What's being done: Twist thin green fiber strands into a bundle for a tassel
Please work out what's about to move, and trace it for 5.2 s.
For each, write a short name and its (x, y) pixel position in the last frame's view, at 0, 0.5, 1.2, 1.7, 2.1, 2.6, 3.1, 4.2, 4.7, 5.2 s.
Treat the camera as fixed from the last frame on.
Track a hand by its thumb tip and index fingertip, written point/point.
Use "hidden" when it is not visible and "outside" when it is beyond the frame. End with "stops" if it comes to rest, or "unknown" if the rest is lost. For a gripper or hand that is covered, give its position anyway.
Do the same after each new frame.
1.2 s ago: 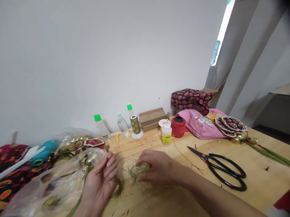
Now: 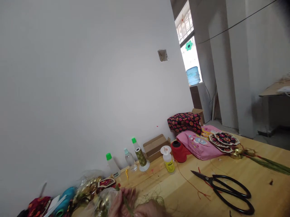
green fiber bundle: (127, 205) (127, 205) outside outside outside (139, 205) (144, 207) (128, 215) (131, 216) (131, 215)
tangle of loose green fiber strands: (153, 202) (153, 202) (151, 212) (156, 213) (158, 214) (156, 208) hidden (160, 212) (159, 216) (162, 216)
left hand: (127, 192)/(123, 188) (117, 195)/(112, 189) (109, 197)/(103, 194) (120, 196)/(118, 193) (130, 194)/(131, 193) (141, 193)/(145, 196) (142, 196)/(143, 194) (125, 195)/(126, 194) (128, 193)/(129, 194) (129, 194)/(129, 193)
right hand: (135, 215)/outside (143, 207)/(144, 215) (149, 201)/(151, 201) (155, 183)/(161, 189) (166, 201)/(163, 203) (153, 179)/(154, 183) (148, 202)/(153, 206) (169, 189)/(168, 192) (162, 205)/(162, 206) (158, 197)/(159, 196)

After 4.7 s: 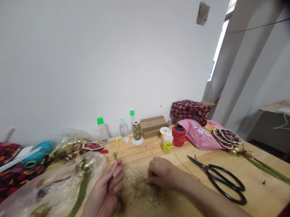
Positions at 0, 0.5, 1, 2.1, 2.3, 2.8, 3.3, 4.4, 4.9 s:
green fiber bundle: (118, 186) (118, 184) (118, 186) (128, 187) (128, 185) (128, 186) (128, 186) (120, 184) (133, 180)
tangle of loose green fiber strands: (147, 188) (152, 190) (151, 190) (152, 189) (153, 189) (153, 190) (153, 190) (152, 192) (154, 195)
left hand: (118, 162)/(119, 163) (119, 162)/(119, 162) (118, 162)/(120, 163) (134, 164)/(138, 165) (133, 164)/(139, 162) (133, 164)/(138, 165) (133, 163)/(140, 162) (122, 161)/(126, 160) (138, 168)/(139, 181)
right hand: (151, 179)/(151, 179) (149, 171)/(150, 171) (152, 163)/(154, 168) (146, 163)/(146, 161) (143, 166)/(143, 163) (144, 163)/(145, 159) (143, 165)/(144, 162) (146, 186)/(141, 182) (141, 170)/(132, 174)

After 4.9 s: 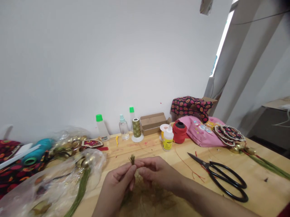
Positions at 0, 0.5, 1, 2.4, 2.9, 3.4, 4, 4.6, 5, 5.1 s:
green fiber bundle: (132, 178) (130, 180) (130, 180) (134, 181) (135, 182) (136, 183) (137, 185) (136, 181) (135, 174) (131, 172)
left hand: (137, 166)/(138, 179) (135, 162)/(141, 163) (133, 163)/(139, 161) (138, 166)/(145, 163) (141, 167)/(142, 179) (141, 168)/(142, 181) (143, 168)/(142, 184) (137, 166)/(141, 170) (134, 164)/(138, 164) (129, 162)/(129, 162)
right hand: (139, 169)/(131, 172) (139, 171)/(137, 177) (141, 163)/(138, 168) (139, 173)/(138, 167) (140, 166)/(140, 167) (142, 164)/(141, 167) (142, 166)/(140, 168) (144, 158)/(140, 158) (135, 177)/(132, 189) (135, 182)/(133, 190)

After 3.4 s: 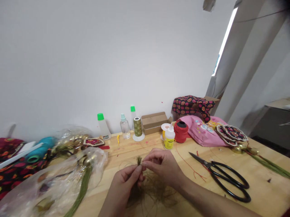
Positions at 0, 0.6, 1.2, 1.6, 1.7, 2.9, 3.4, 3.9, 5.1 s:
green fiber bundle: (137, 182) (138, 183) (137, 180) (136, 173) (133, 171) (111, 181) (115, 182) (115, 182) (132, 185)
tangle of loose green fiber strands: (156, 192) (156, 192) (156, 192) (156, 192) (156, 192) (152, 178) (160, 179) (161, 184) (159, 187)
left hand: (142, 167)/(143, 180) (144, 167)/(144, 183) (138, 165)/(143, 168) (136, 163)/(139, 163) (130, 160)/(131, 160) (105, 158)/(106, 152) (113, 159)/(114, 153) (113, 159)/(113, 154) (140, 164)/(142, 166)
right hand: (143, 163)/(142, 166) (143, 165)/(142, 167) (146, 157)/(141, 157) (137, 175)/(134, 187) (136, 181)/(134, 189) (152, 169)/(151, 164) (170, 169)/(168, 168) (154, 174)/(152, 171) (150, 159)/(150, 162)

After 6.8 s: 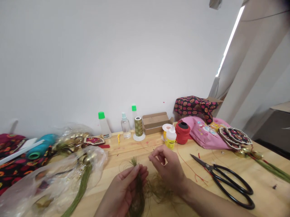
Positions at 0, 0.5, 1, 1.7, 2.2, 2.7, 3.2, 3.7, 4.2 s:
left hand: (141, 168)/(142, 167) (140, 166)/(143, 164) (138, 166)/(139, 164) (139, 165)/(141, 165) (145, 170)/(145, 183) (146, 172)/(147, 186) (146, 171)/(147, 187) (146, 171)/(147, 185) (146, 169)/(147, 176)
right hand: (152, 156)/(154, 159) (144, 173)/(145, 177) (146, 178)/(146, 180) (143, 178)/(147, 179) (146, 168)/(145, 169) (146, 165)/(146, 169) (146, 167)/(146, 167) (146, 165)/(148, 168) (151, 153)/(148, 154)

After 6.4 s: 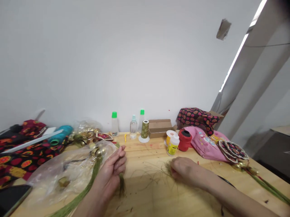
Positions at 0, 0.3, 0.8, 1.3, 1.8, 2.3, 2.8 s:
green fiber bundle: (121, 172) (122, 175) (125, 175) (126, 177) (127, 181) stops
tangle of loose green fiber strands: (169, 169) (166, 178) (171, 170) (159, 179) (161, 182) (164, 177) (164, 178)
left hand: (121, 150)/(124, 147) (124, 150)/(127, 149) (128, 151)/(131, 152) (129, 152)/(131, 153) (131, 153)/(134, 154) stops
right hand: (176, 172)/(175, 174) (160, 161)/(159, 164) (188, 178)/(179, 178) (158, 175)/(155, 179) (158, 174)/(155, 177) (157, 167)/(155, 171) (155, 159)/(154, 164)

